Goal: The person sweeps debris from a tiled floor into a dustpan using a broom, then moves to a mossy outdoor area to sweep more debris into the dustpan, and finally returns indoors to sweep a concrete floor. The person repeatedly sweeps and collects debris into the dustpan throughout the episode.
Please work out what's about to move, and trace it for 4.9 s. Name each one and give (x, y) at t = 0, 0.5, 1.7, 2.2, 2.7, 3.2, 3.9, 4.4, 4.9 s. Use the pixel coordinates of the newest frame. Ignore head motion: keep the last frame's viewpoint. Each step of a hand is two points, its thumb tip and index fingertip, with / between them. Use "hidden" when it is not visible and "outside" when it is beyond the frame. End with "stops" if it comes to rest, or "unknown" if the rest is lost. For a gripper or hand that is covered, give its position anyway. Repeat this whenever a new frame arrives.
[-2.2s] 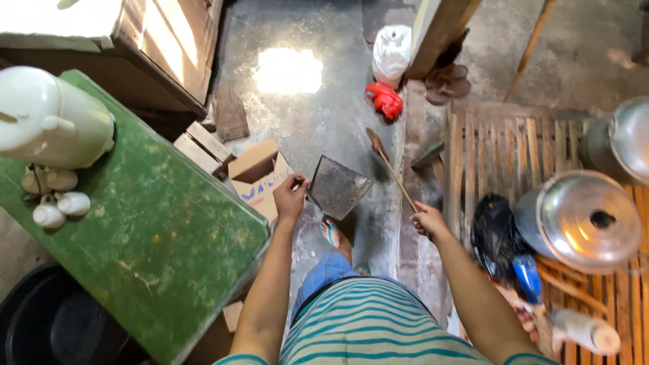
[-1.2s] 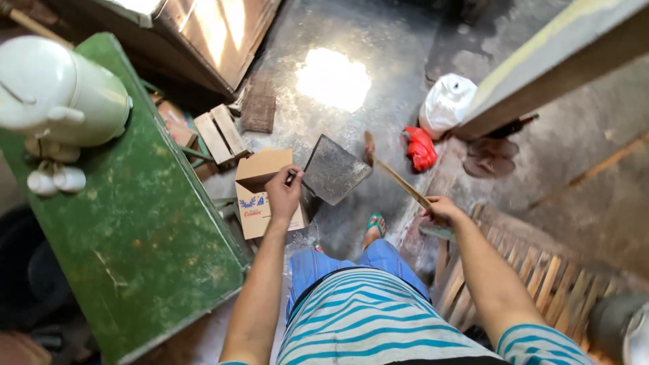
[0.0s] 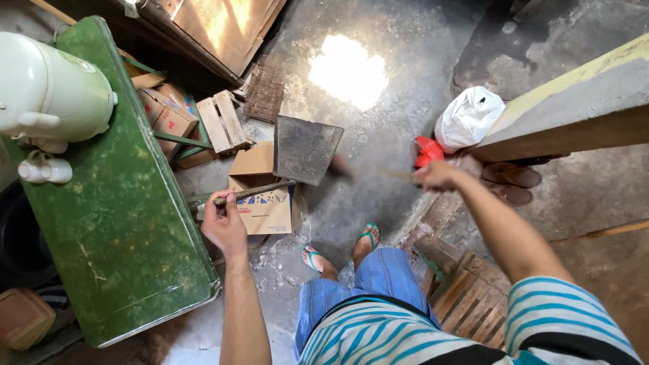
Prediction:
wooden-handled broom: (373, 172) (393, 143) (378, 104) (390, 125) (327, 105) (385, 152) (446, 75) (396, 153) (440, 111)
dark long-handled dustpan: (305, 150) (307, 146) (332, 161) (337, 159) (337, 161) (339, 161) (344, 155) (340, 160) (340, 161)
left hand: (230, 193)/(227, 195) (235, 188)/(232, 189) (283, 179)/(283, 180) (297, 173)/(297, 169) (299, 171)/(300, 167) (304, 167)/(303, 165) (311, 158)/(307, 146) stops
right hand: (425, 191)/(416, 177) (427, 156)/(431, 152) (399, 140)/(397, 137) (417, 170)/(415, 163) (356, 138)/(350, 126) (412, 199)/(415, 191) (442, 118)/(444, 107) (407, 214)/(406, 202) (438, 163)/(441, 155)

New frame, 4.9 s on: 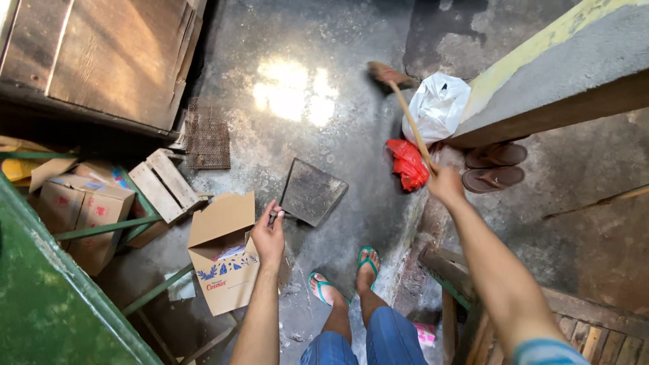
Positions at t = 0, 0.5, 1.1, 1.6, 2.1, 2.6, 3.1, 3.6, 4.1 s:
wooden-handled broom: (409, 116) (355, 221) (357, 172) (353, 221) (339, 219) (291, 205) (293, 188) (310, 156) (322, 155)
left hand: (281, 214)/(272, 201) (284, 218)/(276, 206) (282, 236)/(274, 225) (290, 253)/(275, 234) (241, 298)/(216, 276) (202, 296)/(166, 274) (226, 281)/(192, 265) (255, 271)/(222, 262) (247, 276)/(216, 267)
right hand: (424, 175)/(425, 164) (417, 280)/(404, 264) (385, 227)/(379, 217) (402, 289)/(390, 262) (374, 281)/(373, 256) (334, 252)/(338, 221) (346, 226)/(346, 197) (362, 185)/(359, 162) (365, 181)/(365, 159)

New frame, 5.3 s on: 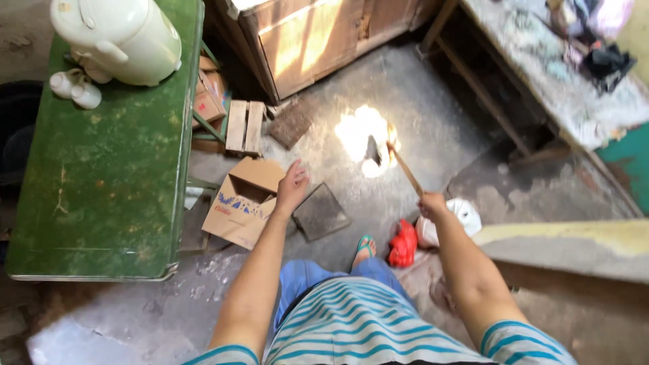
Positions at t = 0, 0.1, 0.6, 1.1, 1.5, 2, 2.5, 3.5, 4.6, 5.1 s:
wooden-handled broom: (406, 169) (412, 171) (459, 176) (373, 187) (471, 158) (388, 194) (466, 151) (455, 137) (397, 117) (359, 138)
left hand: (308, 178)/(300, 159) (315, 170)/(305, 152) (329, 165)/(317, 146) (326, 170)/(314, 152) (325, 164)/(312, 147) (328, 155)/(315, 140) (321, 149)/(308, 136) (326, 147)/(316, 133) (320, 158)/(309, 146) (317, 159)/(308, 148)
right hand: (417, 196)/(415, 197) (424, 198)/(426, 197) (452, 198)/(450, 200) (403, 222)/(399, 216) (464, 184)/(464, 183) (416, 224)/(413, 218) (467, 187)/(468, 186) (456, 171)/(457, 167) (401, 157)/(406, 149) (380, 182)/(376, 172)

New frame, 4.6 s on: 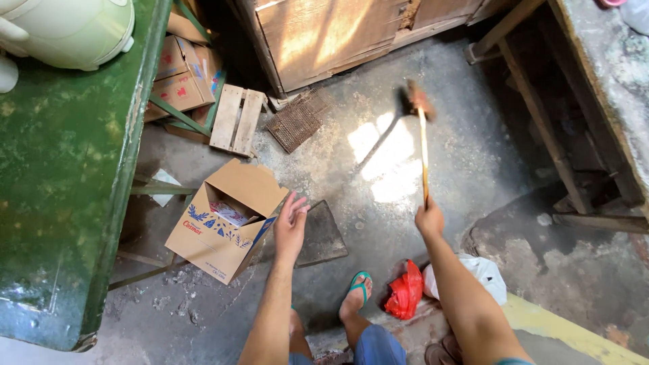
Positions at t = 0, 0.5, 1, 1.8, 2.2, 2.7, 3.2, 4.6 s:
wooden-handled broom: (424, 150) (368, 169) (401, 148) (361, 214) (370, 154) (356, 223) (332, 234) (350, 250)
dark long-handled dustpan: (320, 234) (320, 234) (320, 234) (320, 234) (320, 234) (320, 234) (313, 237) (299, 258)
left hand: (303, 213)/(291, 191) (300, 211)/(291, 191) (292, 197)/(284, 176) (293, 198)/(287, 176) (252, 213)/(243, 193) (240, 255)/(235, 234) (290, 279)/(293, 266) (270, 298)/(268, 294)
right hand: (420, 206)/(427, 195) (384, 235)/(383, 218) (403, 200)/(408, 192) (386, 277)/(383, 259) (378, 204)/(378, 188) (389, 302)/(386, 278) (351, 300)/(349, 284) (386, 315)/(377, 306)

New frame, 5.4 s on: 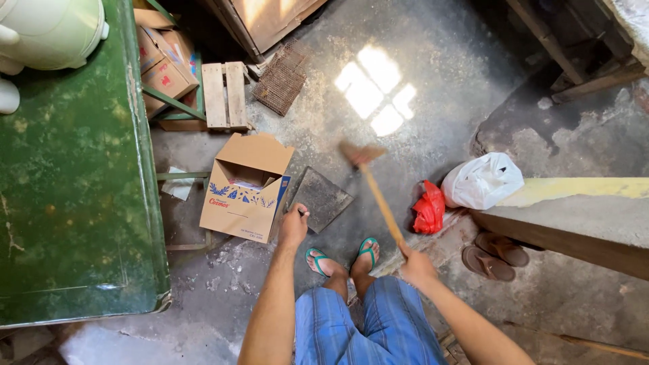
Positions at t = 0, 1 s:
wooden-handled broom: (380, 201) (357, 205)
dark long-handled dustpan: (320, 200) (299, 213)
left hand: (308, 214)/(305, 213) (289, 233)/(287, 232)
right hand: (405, 264)/(400, 244) (419, 270)/(408, 247)

